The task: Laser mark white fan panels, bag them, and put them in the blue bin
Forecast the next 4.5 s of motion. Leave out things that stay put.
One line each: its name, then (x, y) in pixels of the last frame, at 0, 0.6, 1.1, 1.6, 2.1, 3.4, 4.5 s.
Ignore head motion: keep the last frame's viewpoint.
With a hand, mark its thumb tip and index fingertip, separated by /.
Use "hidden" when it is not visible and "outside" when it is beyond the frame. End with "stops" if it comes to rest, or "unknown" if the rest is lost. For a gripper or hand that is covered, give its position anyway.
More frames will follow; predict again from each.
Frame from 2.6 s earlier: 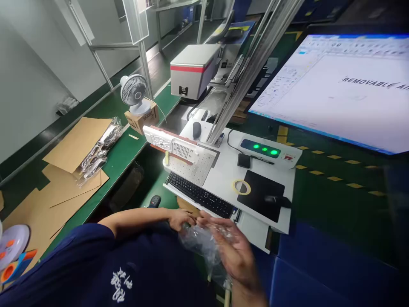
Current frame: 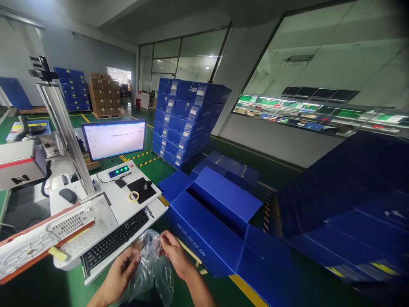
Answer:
clear plastic bag: (149, 269) (146, 277) (147, 268) (144, 282) (138, 266) (152, 274) (153, 282)
left hand: (140, 258)/(141, 263) (140, 276)/(137, 273) (133, 263)/(128, 273) (116, 273)/(119, 271) (121, 252)/(118, 260) (140, 264)/(144, 258) (129, 283)/(127, 280)
right hand: (160, 237)/(161, 242) (153, 237)/(155, 244) (155, 249)/(157, 247) (155, 256)/(154, 257) (144, 266)/(145, 259) (169, 265)/(160, 261) (160, 256)/(162, 242)

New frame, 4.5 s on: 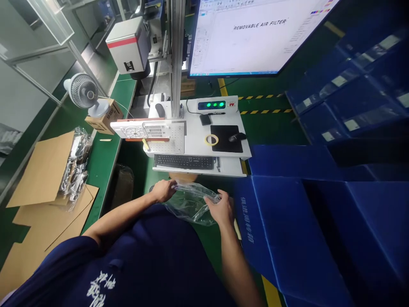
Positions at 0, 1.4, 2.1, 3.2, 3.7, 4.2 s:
clear plastic bag: (192, 203) (159, 170) (168, 168) (160, 168) (179, 183) (198, 200)
white fan panel: (142, 130) (142, 130) (145, 128) (139, 133) (143, 139) (142, 150)
left hand: (175, 188)/(175, 186) (129, 145)/(122, 143) (131, 138)/(126, 135) (122, 143)/(120, 144) (117, 146)/(129, 147) (102, 151)/(121, 152)
right hand: (209, 197)/(217, 191) (168, 149)/(174, 155) (174, 136)/(180, 138) (177, 150)/(181, 155) (190, 168)/(200, 168) (218, 178)/(218, 183)

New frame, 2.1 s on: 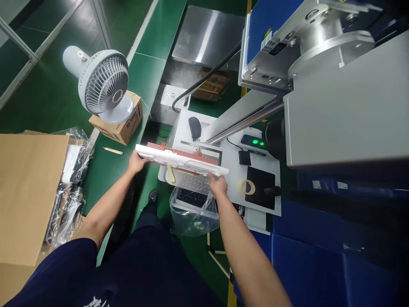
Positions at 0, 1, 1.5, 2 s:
clear plastic bag: (194, 213) (189, 219) (218, 257) (247, 297)
white fan panel: (181, 160) (185, 185) (234, 259) outside
left hand: (151, 159)/(142, 151) (145, 179)/(137, 172) (184, 270)/(190, 246) outside/(203, 306)
right hand: (209, 172)/(213, 174) (218, 203)/(217, 206) (241, 247)/(243, 236) (282, 281)/(273, 276)

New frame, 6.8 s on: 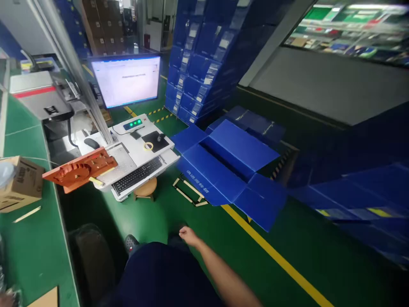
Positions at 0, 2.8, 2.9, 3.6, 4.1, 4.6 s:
white fan panel: hidden (225, 161) (227, 160) (294, 133) (288, 180) (256, 203)
clear plastic bag: hidden (223, 160) (225, 159) (306, 126) (294, 176) (246, 194)

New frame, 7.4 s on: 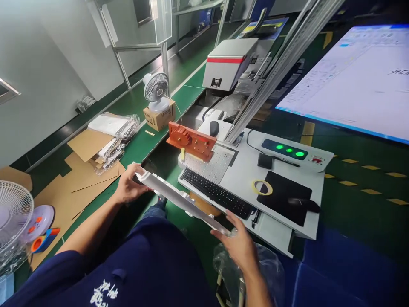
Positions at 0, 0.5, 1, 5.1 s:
white fan panel: (182, 202) (195, 170) (196, 157) (193, 141)
clear plastic bag: (249, 275) (219, 223) (200, 191) (203, 214)
left hand: (154, 188)/(143, 177) (163, 154)/(156, 147) (170, 145)/(166, 140) (189, 187)/(188, 190)
right hand: (212, 227)/(225, 212) (218, 183)/(223, 193) (214, 166)/(219, 174) (194, 214)/(190, 204)

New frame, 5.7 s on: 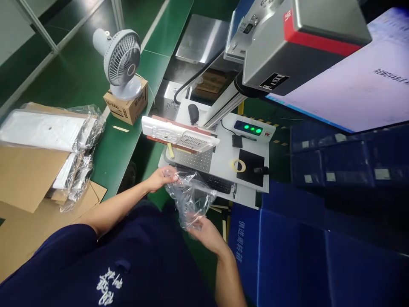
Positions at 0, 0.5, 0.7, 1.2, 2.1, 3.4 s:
clear plastic bag: (190, 198) (196, 199) (202, 206) (206, 222) (195, 235) (188, 217)
left hand: (179, 179)/(176, 177) (183, 205)/(180, 201) (181, 214)/(178, 212) (184, 254)/(177, 257) (193, 235)/(183, 214) (160, 203)/(164, 200)
right hand: (186, 230)/(184, 216) (211, 207)/(211, 203) (227, 215)/(223, 212) (227, 215)/(224, 209) (199, 220)/(197, 223) (205, 223)/(205, 220)

